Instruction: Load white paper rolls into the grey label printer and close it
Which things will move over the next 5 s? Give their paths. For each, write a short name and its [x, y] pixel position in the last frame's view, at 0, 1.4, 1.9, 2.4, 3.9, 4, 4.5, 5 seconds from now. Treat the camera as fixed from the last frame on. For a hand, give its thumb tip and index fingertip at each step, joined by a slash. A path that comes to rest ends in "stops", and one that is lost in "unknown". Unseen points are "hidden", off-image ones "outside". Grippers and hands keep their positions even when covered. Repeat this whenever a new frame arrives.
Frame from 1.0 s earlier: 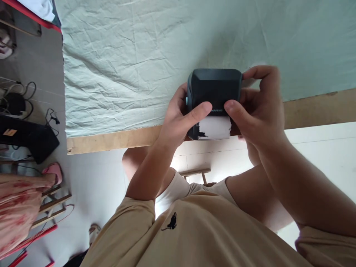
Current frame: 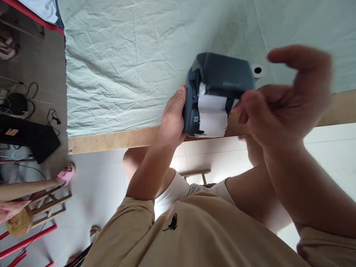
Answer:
thin white paper roll with wide core: [213, 103] [310, 60] [292, 66] [302, 64] stops
thick white paper roll with narrow core: [257, 72] [257, 72] [257, 72] [257, 72] [251, 77] stops
left hand: [177, 79]/[198, 93] [182, 81]/[194, 92] [178, 80]/[195, 93] [177, 86]/[199, 91] [172, 81]/[197, 92] [175, 79]/[199, 93] [176, 84]/[196, 94] [175, 81]/[196, 93]
right hand: [237, 96]/[256, 67] [262, 74]/[298, 52] [271, 83]/[296, 43] [239, 89]/[243, 61] [238, 92]/[252, 70] [238, 94]/[250, 71] [237, 98]/[244, 77] [237, 95]/[241, 70]

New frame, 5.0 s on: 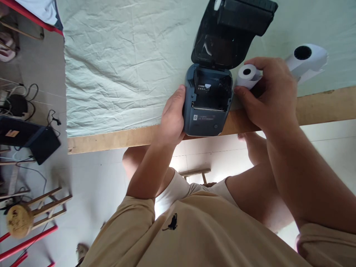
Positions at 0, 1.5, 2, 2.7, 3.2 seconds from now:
thick white paper roll with narrow core: [246, 77] [251, 76] [222, 78] [209, 100] [210, 103]
left hand: [173, 80]/[194, 91] [173, 80]/[192, 91] [173, 75]/[194, 95] [196, 85]/[199, 86] [210, 106]/[199, 85]
right hand: [235, 93]/[239, 68] [241, 91]/[244, 64] [219, 85]/[215, 85] [205, 124]/[209, 122] [246, 87]/[269, 16]

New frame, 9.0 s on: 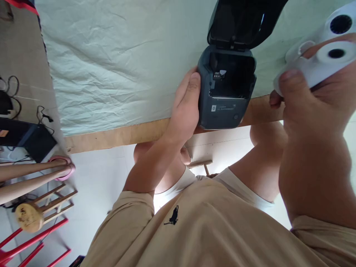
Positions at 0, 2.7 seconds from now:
left hand: [194, 66]/[214, 77] [221, 68]/[218, 76]

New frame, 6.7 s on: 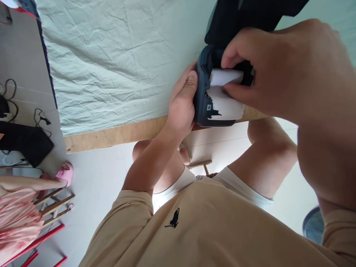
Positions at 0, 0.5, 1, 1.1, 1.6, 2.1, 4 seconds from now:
grey label printer: [222, 83] [223, 82] [224, 80] [222, 82] [224, 82] [220, 82] [230, 87]
thin white paper roll with wide core: [226, 79] [293, 48] [338, 28] stops
thick white paper roll with narrow core: hidden [263, 63] [263, 63] [263, 63] [267, 54] [252, 57] hidden
left hand: [199, 54]/[212, 68] [192, 55]/[211, 69] [196, 53]/[209, 70] [196, 54]/[209, 71] [192, 64]/[209, 71] [218, 63]/[219, 65] [232, 71]/[229, 66]

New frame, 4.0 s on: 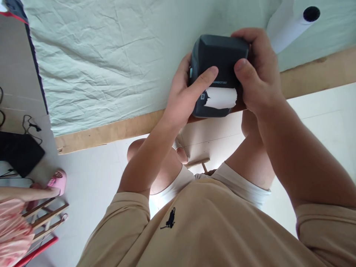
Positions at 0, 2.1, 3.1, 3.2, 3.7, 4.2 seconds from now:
grey label printer: [219, 76] [212, 67] stops
thick white paper roll with narrow core: hidden [216, 67] [267, 42] [254, 47] [248, 51] [248, 51]
left hand: [218, 57]/[216, 54] [185, 58]/[203, 58] [194, 62]/[204, 49] [194, 61]/[205, 49] [200, 55]/[203, 47] [201, 53]/[207, 47]
right hand: [233, 67]/[228, 41] [234, 30]/[234, 42] [234, 65]/[248, 44] [234, 72]/[244, 41] [272, 56]/[300, 10] [262, 56]/[283, 23]

